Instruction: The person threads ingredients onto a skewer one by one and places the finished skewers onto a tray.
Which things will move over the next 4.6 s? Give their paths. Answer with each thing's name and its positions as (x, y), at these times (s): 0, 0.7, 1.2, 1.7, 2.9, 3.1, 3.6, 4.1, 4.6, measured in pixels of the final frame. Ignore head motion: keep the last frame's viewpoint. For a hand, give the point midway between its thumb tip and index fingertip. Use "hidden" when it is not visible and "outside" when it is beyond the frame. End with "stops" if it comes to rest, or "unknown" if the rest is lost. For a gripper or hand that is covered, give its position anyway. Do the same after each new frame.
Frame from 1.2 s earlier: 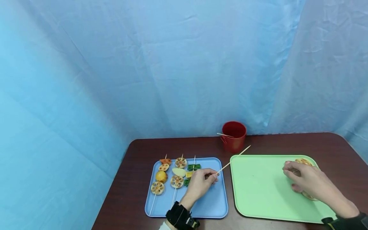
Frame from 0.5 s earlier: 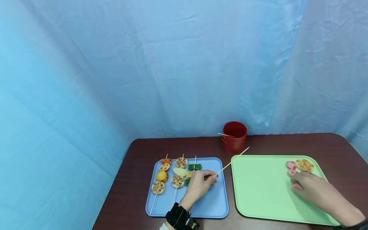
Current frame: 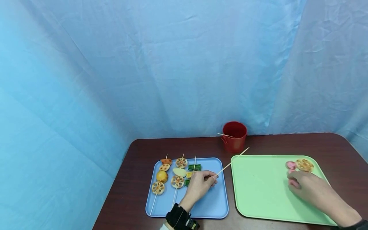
wooden skewer: (220, 172) (220, 173) (221, 174) (223, 175) (228, 175) (229, 175) (230, 173) (229, 173) (223, 174)
pink food ball: (293, 183) (272, 159) (262, 159) (260, 152) (248, 160) (243, 163) (236, 168) (233, 170) (227, 170)
left hand: (218, 176) (218, 177) (219, 177) (221, 179) (228, 179) (229, 178) (230, 176) (229, 175) (223, 176)
right hand: (292, 182) (270, 156) (263, 154) (262, 149) (248, 157) (243, 160) (234, 165) (240, 161) (270, 160)

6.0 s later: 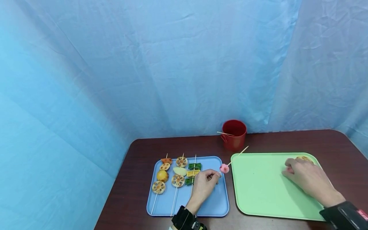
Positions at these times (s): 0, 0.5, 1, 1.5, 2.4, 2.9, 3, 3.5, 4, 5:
wooden skewer: (220, 173) (221, 173) (222, 174) (224, 175) (225, 178) (226, 178) (226, 178) (227, 176) (228, 177) (224, 176)
pink food ball: (224, 168) (226, 169) (227, 170) (228, 172) (230, 174) (231, 174) (231, 174) (232, 172) (233, 173) (229, 172)
pink food ball: hidden (281, 164) (267, 158) (262, 155) (261, 154) (258, 154) (256, 154) (248, 162) (242, 166) (236, 167)
left hand: (220, 175) (222, 175) (223, 176) (224, 177) (225, 180) (227, 180) (227, 179) (228, 178) (228, 178) (224, 178)
right hand: (287, 170) (275, 164) (264, 157) (261, 151) (260, 149) (256, 150) (256, 150) (246, 158) (241, 163) (266, 155)

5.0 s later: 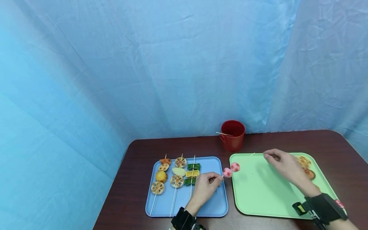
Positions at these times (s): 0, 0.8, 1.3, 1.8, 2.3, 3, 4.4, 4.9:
pink food ball: hidden hidden hidden hidden (278, 154) (265, 150) (259, 151) (255, 153)
right hand: (264, 155) (285, 156) (285, 161) (287, 163) (274, 152) (265, 147) (261, 148) (257, 150)

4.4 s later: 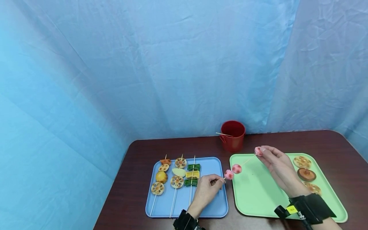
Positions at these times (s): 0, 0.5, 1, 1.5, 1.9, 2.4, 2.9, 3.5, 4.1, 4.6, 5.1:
wooden skewer: (224, 178) (224, 178) (224, 177) (225, 177) (227, 179) (224, 182) (213, 184) (205, 186) stops
pink food ball: (229, 174) (229, 174) (229, 173) (230, 173) (231, 174) (228, 176) (215, 177) (205, 179) stops
pink food ball: (237, 169) (237, 168) (236, 167) (237, 166) (238, 167) (232, 167) (216, 168) (205, 171) stops
pink food ball: (259, 151) (255, 154) (250, 156) (248, 158) (245, 159) (237, 159) (217, 159) (205, 163) stops
left hand: (225, 180) (225, 180) (225, 179) (226, 178) (228, 180) (226, 184) (216, 187) (207, 188) (204, 187) (207, 166) (206, 168)
right hand: (261, 148) (257, 150) (251, 153) (248, 156) (245, 157) (243, 156) (250, 155) (248, 158) (247, 158) (234, 146) (221, 137)

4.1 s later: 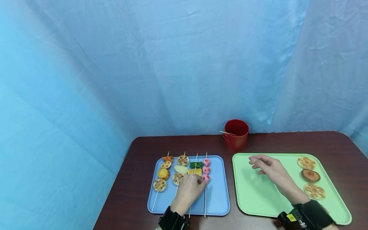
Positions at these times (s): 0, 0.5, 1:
left hand: (207, 185) (209, 164) (209, 166)
right hand: (251, 157) (238, 145) (225, 136)

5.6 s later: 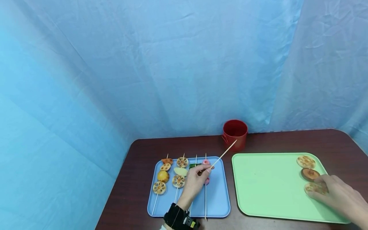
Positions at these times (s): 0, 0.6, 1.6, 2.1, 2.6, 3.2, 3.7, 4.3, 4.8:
wooden skewer: (211, 167) (212, 169) (216, 172) (220, 177) (220, 177) (220, 176) (225, 175) stops
lotus root slice: (315, 189) (310, 186) (268, 150) (260, 148) (257, 149) (253, 151) (247, 159) (234, 168) (232, 168)
left hand: (212, 168) (213, 170) (216, 174) (221, 177) (221, 177) (221, 176) (225, 177) (228, 174) (227, 174)
right hand: (312, 188) (303, 182) (270, 145) (262, 144) (259, 145) (256, 147) (249, 154) (236, 162) (243, 160)

